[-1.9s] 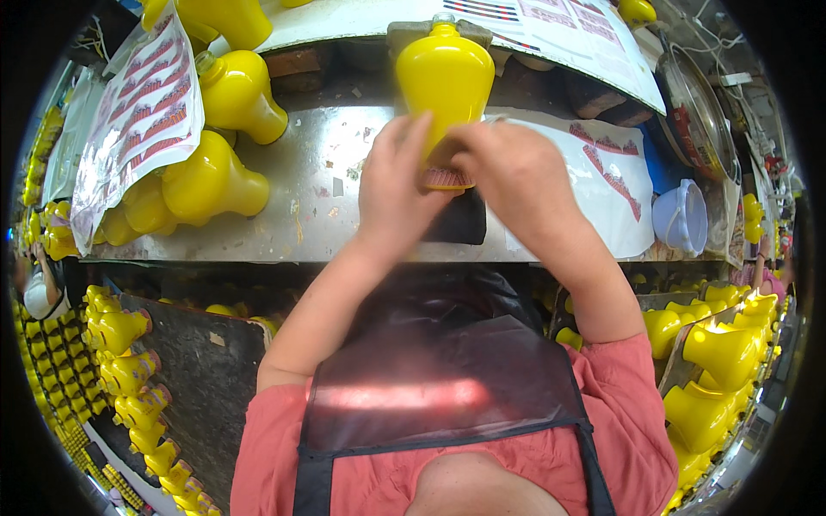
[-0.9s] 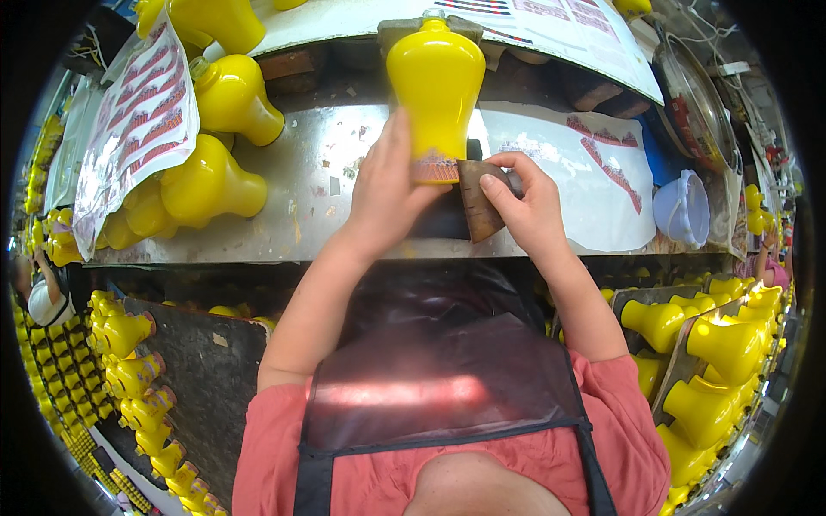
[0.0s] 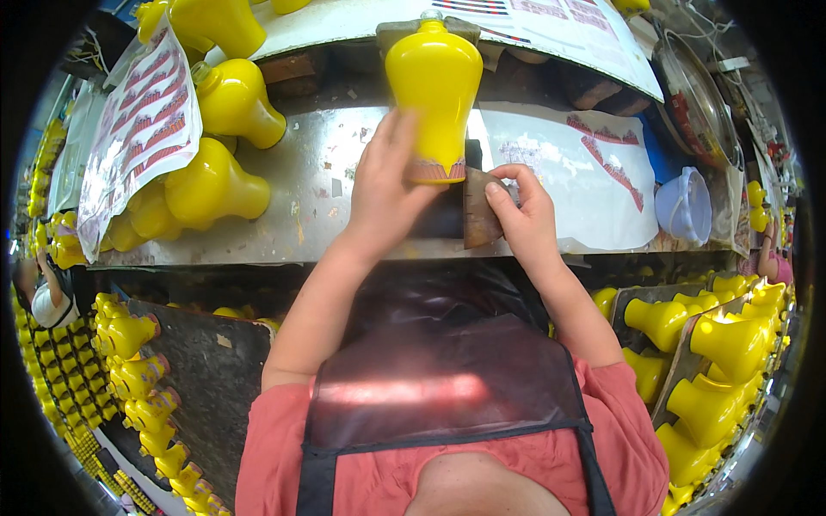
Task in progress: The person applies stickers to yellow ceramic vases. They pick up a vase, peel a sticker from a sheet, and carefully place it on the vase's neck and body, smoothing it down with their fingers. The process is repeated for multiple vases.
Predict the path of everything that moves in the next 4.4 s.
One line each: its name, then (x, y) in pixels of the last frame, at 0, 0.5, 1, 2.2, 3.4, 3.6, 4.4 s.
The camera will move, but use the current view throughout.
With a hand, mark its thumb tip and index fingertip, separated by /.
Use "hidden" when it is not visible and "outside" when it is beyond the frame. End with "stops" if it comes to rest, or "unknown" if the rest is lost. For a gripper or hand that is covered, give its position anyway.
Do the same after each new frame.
flat brown scraper: (483, 206) (487, 200) (454, 171) (473, 141) (481, 112) (454, 148) (489, 176)
left hand: (435, 180)/(414, 107) (439, 177)/(415, 113) (443, 182)/(402, 111) (444, 186)/(406, 116) (425, 170)/(413, 124) (426, 170)/(415, 125) (428, 181)/(400, 113)
right hand: (488, 183)/(489, 173) (491, 182)/(495, 167) (472, 169)/(468, 144) (487, 149)/(481, 130) (484, 114)/(490, 86) (470, 161)/(476, 146) (470, 198)/(475, 184)

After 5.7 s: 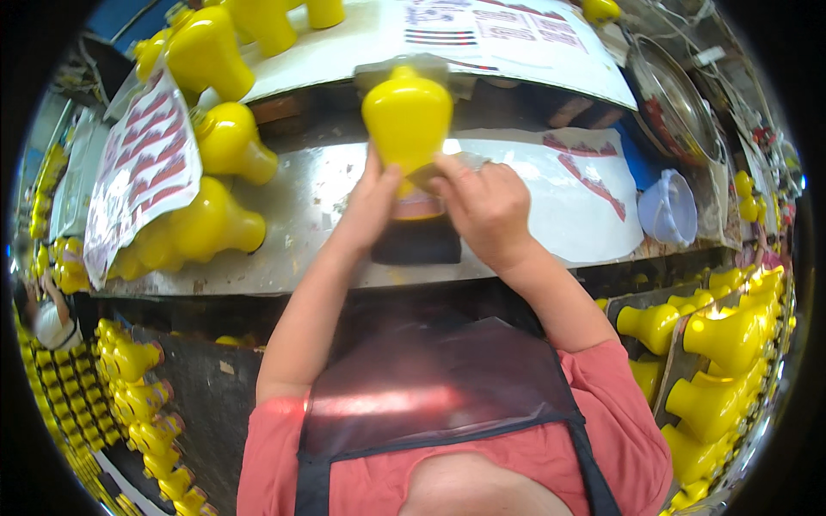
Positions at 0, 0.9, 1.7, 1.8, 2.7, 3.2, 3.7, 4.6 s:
flat brown scraper: (427, 178) (557, 135) (550, 138) (542, 136) hidden hidden hidden (479, 191)
calligraphy label sticker: (502, 35) (502, 35) (531, 53) (530, 49) (427, 108) (417, 122) (410, 123) (416, 130)
left hand: (397, 163)/(383, 130) (405, 162)/(375, 122) (410, 165)/(376, 119) (409, 161)/(377, 117) (396, 137)/(357, 103) (410, 97)/(388, 75) (405, 133)/(369, 87) (407, 159)/(357, 108)
right hand: (440, 187)/(435, 168) (540, 83)/(532, 88) (530, 103)/(533, 73) (523, 99)/(528, 66) (445, 160)/(419, 140) (442, 180)/(415, 159) (441, 185)/(423, 152) (438, 139)/(446, 83)

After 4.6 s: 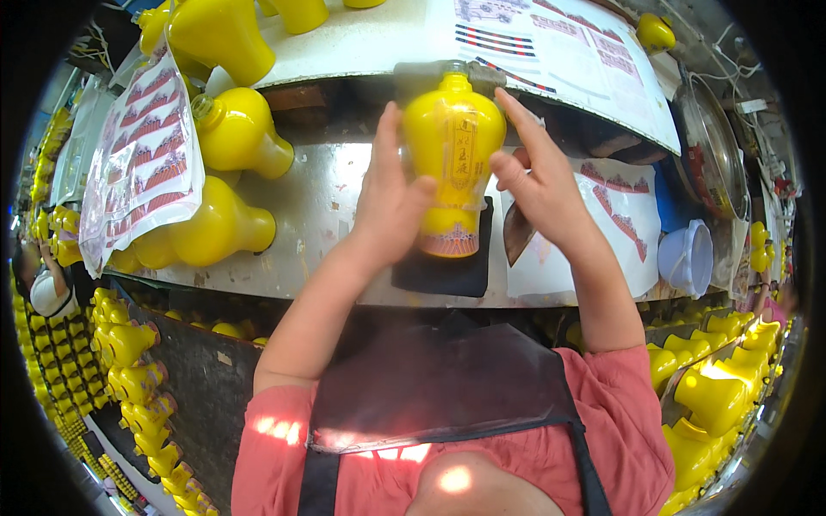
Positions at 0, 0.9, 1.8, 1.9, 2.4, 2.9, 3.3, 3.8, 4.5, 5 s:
flat brown scraper: (518, 230) (494, 246) (501, 243) (505, 240) (500, 215) (508, 203) (513, 189) (502, 213) (487, 126) (495, 234)
left hand: (446, 185)/(392, 110) (442, 190)/(395, 127) (442, 188)/(396, 120) (441, 186)/(395, 116) (462, 184)/(451, 112) unknown
right hand: (483, 166)/(498, 98) (467, 191)/(502, 123) (476, 179)/(501, 120) (480, 175)/(502, 119) (466, 137)/(483, 94) (469, 122)/(483, 99) (464, 109)/(486, 98) (451, 136)/(482, 97) (496, 135)/(487, 113) (494, 220)/(495, 197)

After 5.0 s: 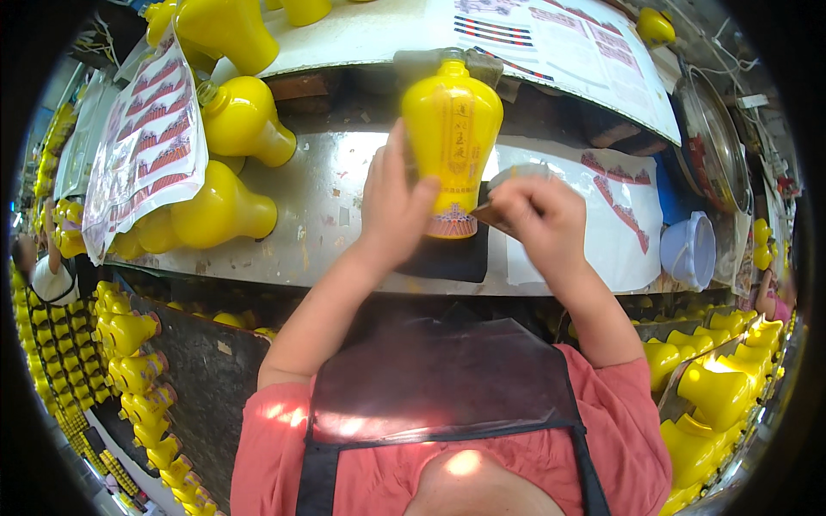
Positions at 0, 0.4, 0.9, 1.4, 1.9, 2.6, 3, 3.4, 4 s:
flat brown scraper: (494, 217) (495, 234) (487, 232) (493, 231) stops
left hand: (423, 177)/(400, 124) (431, 178)/(396, 122) (432, 176)/(395, 121) (459, 178)/(393, 113) (430, 162)/(394, 112) (461, 178)/(397, 106) (458, 180)/(393, 106) (421, 168)/(393, 109) (446, 153)/(398, 92)
right hand: (493, 203)/(494, 181) (470, 172)/(473, 142) (461, 165)/(467, 144) (472, 165)/(466, 136) (467, 171)/(466, 140) (478, 164)/(464, 146) (472, 170)/(466, 143) stops

